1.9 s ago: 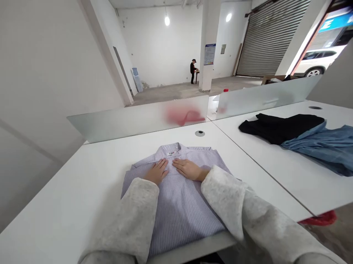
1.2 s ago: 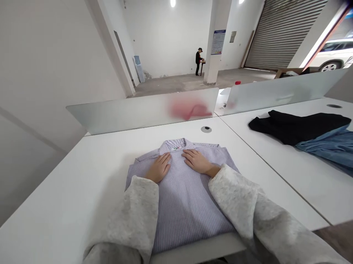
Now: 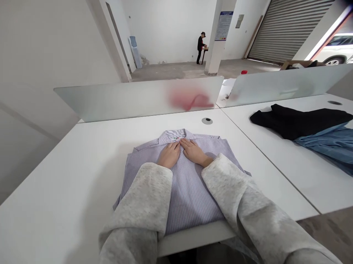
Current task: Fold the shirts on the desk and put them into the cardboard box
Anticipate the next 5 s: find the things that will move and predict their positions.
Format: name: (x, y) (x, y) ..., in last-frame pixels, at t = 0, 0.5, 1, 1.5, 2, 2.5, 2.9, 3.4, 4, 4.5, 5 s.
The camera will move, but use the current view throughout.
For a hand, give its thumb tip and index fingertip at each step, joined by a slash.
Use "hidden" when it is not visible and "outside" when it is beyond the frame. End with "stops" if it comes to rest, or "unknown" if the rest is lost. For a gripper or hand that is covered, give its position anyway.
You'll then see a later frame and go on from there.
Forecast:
lavender striped shirt: (185, 180) (185, 180) (183, 183) (182, 184) (179, 182) (183, 181) (182, 176) (180, 174) (179, 170) (180, 166) (182, 166)
left hand: (180, 149)/(181, 145) (172, 147)/(169, 139) (150, 146)/(145, 139) (146, 148)/(143, 147) (139, 154)/(137, 154) (136, 151)/(135, 152) (137, 147)/(137, 148) (136, 144)/(138, 142) (162, 146)/(159, 139) (165, 151)/(164, 143) (161, 152)/(158, 143)
right hand: (184, 150)/(179, 141) (186, 147)/(184, 138) (201, 140)/(201, 132) (209, 136)/(208, 134) (211, 138)/(213, 137) (222, 131)/(224, 132) (219, 133)/(220, 133) (207, 139)/(203, 132) (178, 144)/(176, 137) (177, 137)/(177, 130) (189, 135)/(192, 126)

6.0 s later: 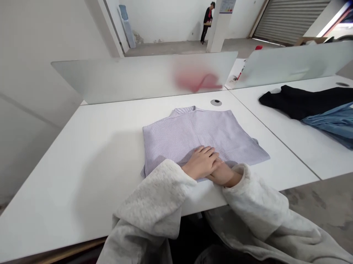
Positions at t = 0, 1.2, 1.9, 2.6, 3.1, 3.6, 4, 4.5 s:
lavender striped shirt: (199, 139) (205, 147) (203, 148) (219, 160) (192, 158) (190, 160) (194, 158) (195, 158)
left hand: (222, 162)/(219, 154) (168, 169)/(159, 160) (264, 158)/(260, 145) (286, 165)/(287, 157) (172, 180)/(176, 158) (180, 184)/(184, 170) (175, 180)/(180, 170) unknown
right hand: (199, 170)/(194, 161) (256, 149)/(256, 139) (275, 147)/(268, 143) unknown

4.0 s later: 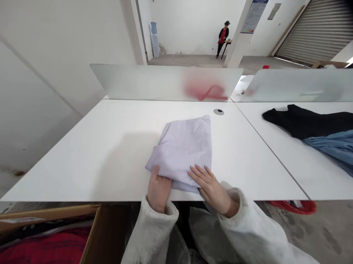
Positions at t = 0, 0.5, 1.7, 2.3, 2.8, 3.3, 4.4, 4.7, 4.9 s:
lavender striped shirt: (185, 154) (186, 155) (178, 142) (180, 140) (181, 142) (178, 142) (181, 144) stops
right hand: (199, 185)/(187, 173) (202, 191)/(193, 180) (185, 126)/(186, 118) (189, 116)/(189, 109) (181, 129)/(180, 122) (182, 129)/(180, 123) (198, 116)/(199, 114) (196, 117)/(195, 120) (195, 117)/(193, 117)

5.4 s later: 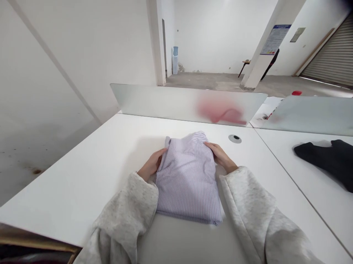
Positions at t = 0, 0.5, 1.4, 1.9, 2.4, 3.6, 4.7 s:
lavender striped shirt: (188, 179) (188, 176) (195, 168) hidden hidden outside outside
left hand: (168, 150)/(172, 150) (170, 158)/(171, 151) (182, 139)/(184, 138) (28, 231)/(56, 206) unknown
right hand: (204, 143)/(200, 144) (204, 146)/(203, 139) (211, 136)/(206, 135) (146, 156)/(144, 151) unknown

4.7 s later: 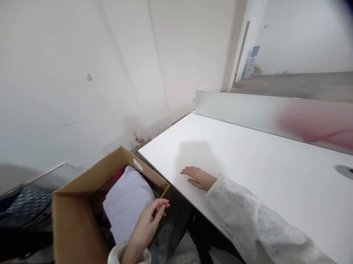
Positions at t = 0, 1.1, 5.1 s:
left hand: (166, 204)/(170, 204) outside (246, 138)/(245, 132)

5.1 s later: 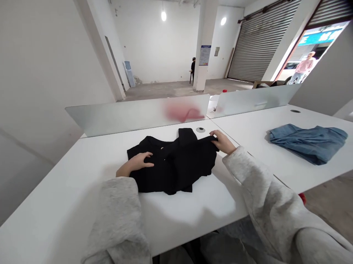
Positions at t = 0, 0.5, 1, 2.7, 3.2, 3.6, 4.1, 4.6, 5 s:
black cardigan with gold buttons: (172, 163) (166, 137) (180, 182) (173, 178) (172, 180) (175, 166) (177, 158) (182, 160) (182, 161)
left hand: (148, 145)/(145, 140) (119, 142)/(115, 141) (123, 173)/(121, 167) (100, 161)/(107, 155) (71, 178)/(68, 166) unknown
right hand: (212, 141)/(211, 138) (244, 109)/(251, 109) (249, 166)/(252, 162) (181, 184)/(173, 176) (180, 183)/(172, 177) (180, 165)/(175, 159) (193, 162)/(187, 155) (233, 192)/(223, 176) (233, 186)/(222, 176)

